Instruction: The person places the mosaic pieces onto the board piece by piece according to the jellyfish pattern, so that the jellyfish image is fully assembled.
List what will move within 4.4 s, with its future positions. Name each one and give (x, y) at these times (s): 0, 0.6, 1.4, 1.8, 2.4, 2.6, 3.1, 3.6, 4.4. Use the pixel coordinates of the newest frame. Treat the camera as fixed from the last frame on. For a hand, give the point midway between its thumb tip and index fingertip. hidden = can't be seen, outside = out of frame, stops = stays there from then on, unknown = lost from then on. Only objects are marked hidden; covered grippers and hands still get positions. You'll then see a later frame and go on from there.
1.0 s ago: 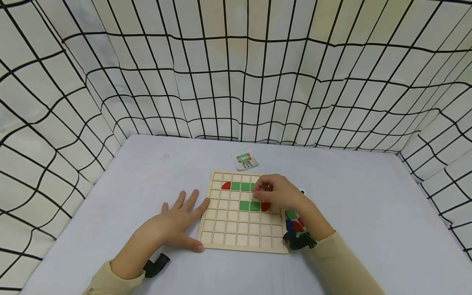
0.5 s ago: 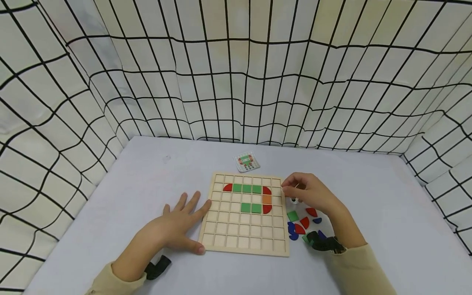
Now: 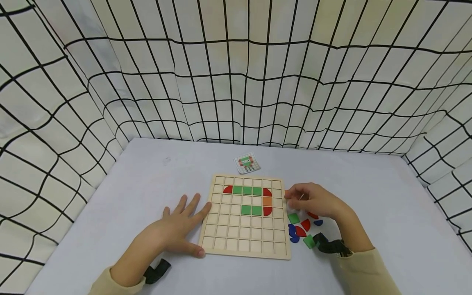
green square tile: (294, 218) (292, 218) (292, 217) (292, 217) (282, 206) (278, 207) (272, 203) (260, 202) (236, 202)
right hand: (278, 202) (282, 215) (282, 216) (283, 217) (272, 207) (267, 206) (261, 200) (249, 201) (227, 200)

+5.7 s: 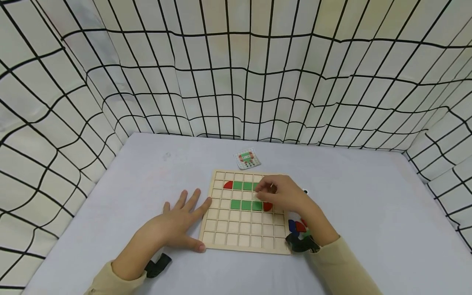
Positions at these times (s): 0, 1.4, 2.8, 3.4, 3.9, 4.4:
red quarter-circle tile: hidden (312, 208) (286, 199) (266, 197) (242, 200) (227, 202)
right hand: (248, 194) (301, 209) (275, 199) (255, 195) (232, 200) (219, 200)

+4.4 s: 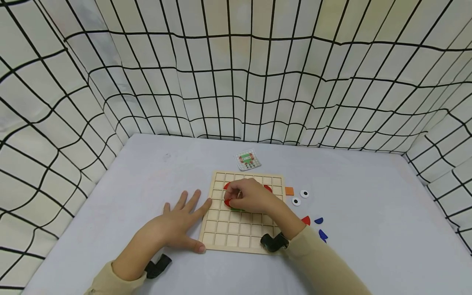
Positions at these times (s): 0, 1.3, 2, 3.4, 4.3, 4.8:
right hand: (220, 201) (216, 202) (218, 199) (278, 182) (296, 196) (302, 207)

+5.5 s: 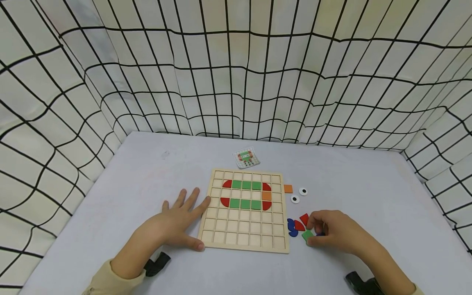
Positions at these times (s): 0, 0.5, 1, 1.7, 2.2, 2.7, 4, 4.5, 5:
orange square tile: (288, 188) (288, 188) (288, 189) (276, 183) (249, 184) (232, 188) (224, 193) stops
right hand: (298, 235) (290, 206) (278, 190) (266, 181) (241, 181) (224, 186) (217, 191) (217, 191) (236, 183)

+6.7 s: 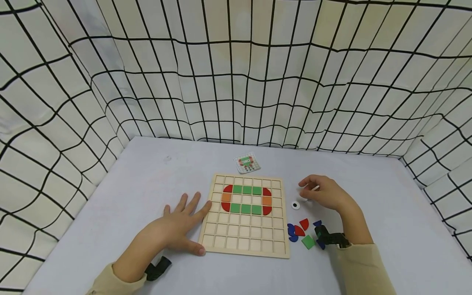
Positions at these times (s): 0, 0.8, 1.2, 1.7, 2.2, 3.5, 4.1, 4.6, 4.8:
round white eye piece: (303, 197) (303, 198) (302, 198) (293, 192) (282, 190) (259, 199) stops
right hand: (290, 190) (289, 197) (289, 198) (282, 190) (272, 187) (250, 197) (249, 196) (256, 191) (261, 188)

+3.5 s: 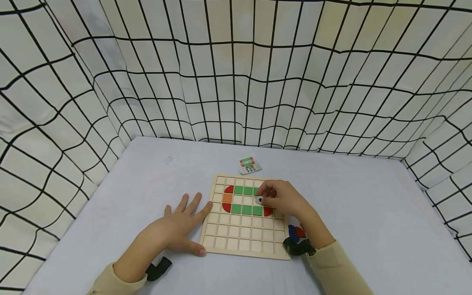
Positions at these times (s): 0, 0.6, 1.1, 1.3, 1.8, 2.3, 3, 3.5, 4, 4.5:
right hand: (251, 198) (250, 197) (257, 192) (262, 189) (270, 187) (275, 188) (281, 201) (282, 205) (283, 207) (279, 198)

